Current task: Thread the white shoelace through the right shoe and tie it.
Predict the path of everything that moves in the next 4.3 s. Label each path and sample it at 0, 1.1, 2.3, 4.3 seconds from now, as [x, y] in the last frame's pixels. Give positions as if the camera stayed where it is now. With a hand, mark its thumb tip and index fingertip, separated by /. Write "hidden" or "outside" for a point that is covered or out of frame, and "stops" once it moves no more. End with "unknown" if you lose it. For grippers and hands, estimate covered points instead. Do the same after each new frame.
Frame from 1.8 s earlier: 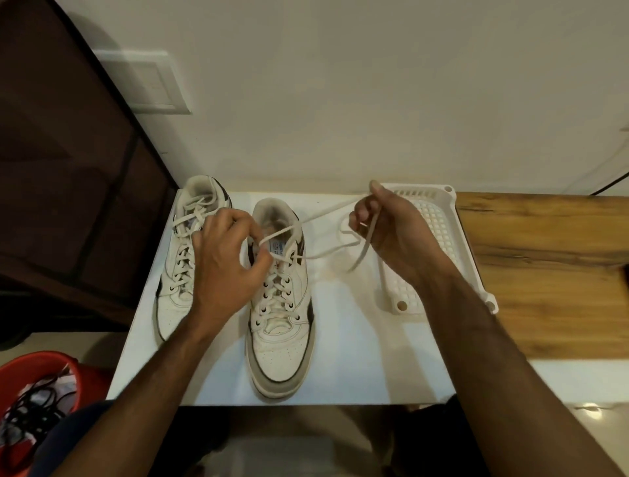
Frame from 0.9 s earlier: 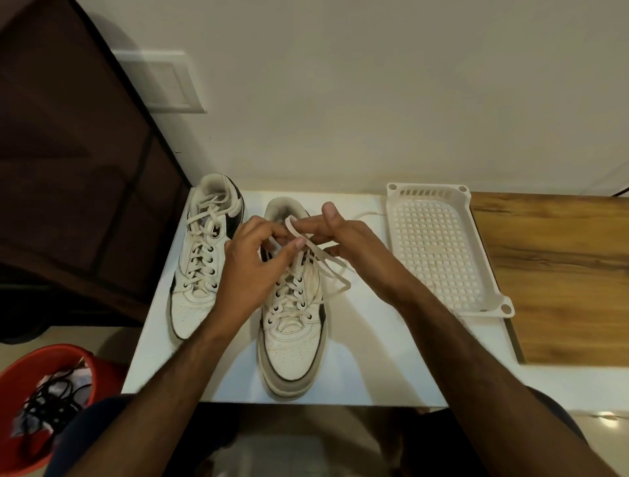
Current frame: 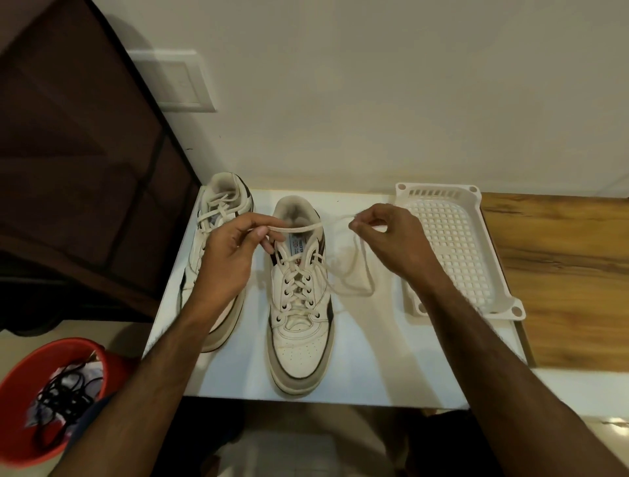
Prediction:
white shoelace: [313, 246] [301, 277] [300, 274] [283, 270]
left hand: [261, 227]/[282, 221] [284, 268]/[285, 258] [288, 266]/[282, 266] [298, 262]/[301, 249]
right hand: [353, 222]/[350, 222] [302, 257]/[301, 258] [307, 265]/[293, 253] [258, 275]/[278, 259]

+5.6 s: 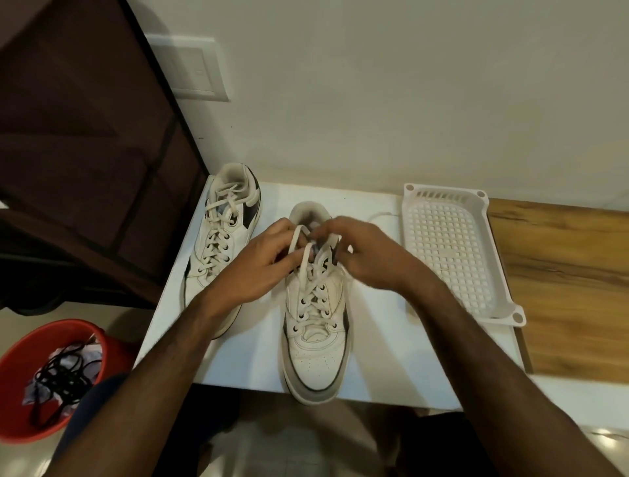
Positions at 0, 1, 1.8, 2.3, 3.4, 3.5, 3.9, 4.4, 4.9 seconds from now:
white sneaker with black trim: [316, 305] [309, 313] [302, 315] stops
white shoelace: [311, 261] [306, 265] [314, 265] [309, 267] [346, 216] [344, 210] [307, 243] [311, 247] [305, 285]
left hand: [309, 247]/[308, 257] [304, 244]/[304, 259] [299, 241]/[305, 251] [284, 197]/[304, 205] [353, 263]/[349, 237] [334, 243]/[334, 245] [293, 189]/[289, 190] [301, 190]/[295, 193] [313, 210]/[321, 197]
right hand: [340, 250]/[312, 231] [303, 243]/[319, 276] [321, 238]/[307, 263] [342, 300]/[342, 292] [359, 133]/[329, 120] [364, 139]/[341, 128] [318, 237]/[304, 247] [319, 231]/[322, 239] [298, 245]/[301, 242]

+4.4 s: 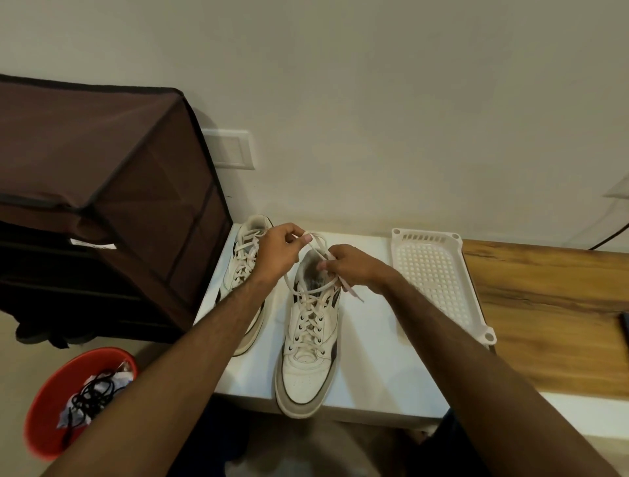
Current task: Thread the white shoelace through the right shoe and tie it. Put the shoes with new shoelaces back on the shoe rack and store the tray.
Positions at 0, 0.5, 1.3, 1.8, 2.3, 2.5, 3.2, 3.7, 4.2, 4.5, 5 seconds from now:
white sneaker with black trim: [309, 332] [309, 332] [309, 332] [312, 334] [308, 340] [318, 359] [294, 336] [304, 314] [305, 316] [300, 307] [149, 350]
white sneaker with black trim: [241, 275] [241, 275] [241, 275] [241, 275] [241, 275] [241, 275] [275, 268] [349, 275] [348, 270] [348, 282] [259, 351]
white shoelace: [316, 278] [313, 309] [314, 293] [312, 298] [304, 348] [302, 343] [295, 321] [290, 302] [303, 304] [294, 291] [140, 326]
left hand: [309, 235]/[305, 237] [318, 250]/[324, 240] [310, 269]/[313, 266] [324, 293]/[313, 277] [336, 313]/[331, 291] [356, 322]/[343, 294] [332, 330]/[343, 306] [370, 347]/[358, 328] [373, 340]/[357, 332] [329, 356]/[316, 338] [114, 393]/[146, 322]
right hand: [323, 265]/[325, 272] [307, 277]/[309, 275] [339, 264]/[330, 255] [341, 272]/[321, 270] [345, 269]/[327, 259] [346, 252]/[324, 251] [306, 273]/[310, 252] [363, 281]/[359, 263] [370, 313]/[367, 298] [357, 325]/[352, 294] [227, 345]/[246, 314]

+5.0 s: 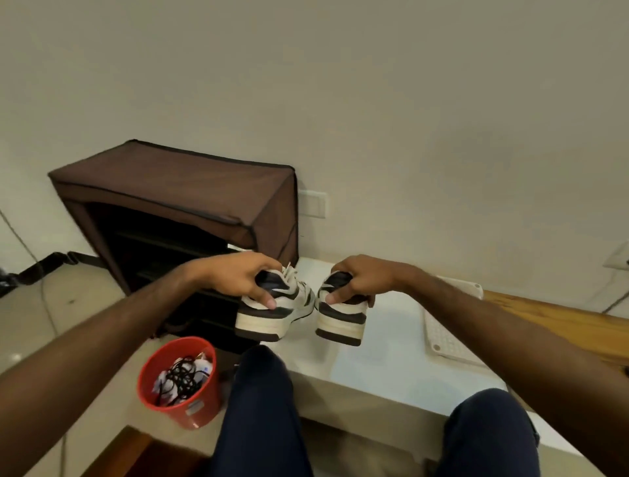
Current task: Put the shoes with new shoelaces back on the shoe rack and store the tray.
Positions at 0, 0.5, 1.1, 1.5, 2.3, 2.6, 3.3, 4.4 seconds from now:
white sneaker with black trim: [275, 305] [121, 344] [176, 287] [194, 286] [193, 290] [193, 290] [193, 290] hidden
white sneaker with black trim: [342, 307] [172, 337] [201, 290] [220, 286] [222, 291] [222, 291] [222, 291] hidden
white shoelace: [292, 278] [116, 312] [169, 271] [189, 269] [195, 271] [195, 271] hidden hidden
white perforated plastic tray: [454, 323] [454, 323] [454, 323] [454, 323] [454, 323] [454, 323] [442, 315] [167, 259]
left hand: [279, 306]/[283, 284] [119, 354]/[113, 337] [169, 318]/[171, 299] [188, 302]/[193, 285] [231, 301]/[234, 297] [326, 316]/[326, 315] [421, 321]/[410, 319] [110, 276]/[128, 275]
right hand: [327, 300]/[333, 290] [154, 348]/[165, 318] [180, 309]/[190, 294] [203, 294]/[211, 282] [252, 318]/[250, 303] [365, 324]/[361, 309] [448, 344]/[437, 339] [130, 301]/[118, 285]

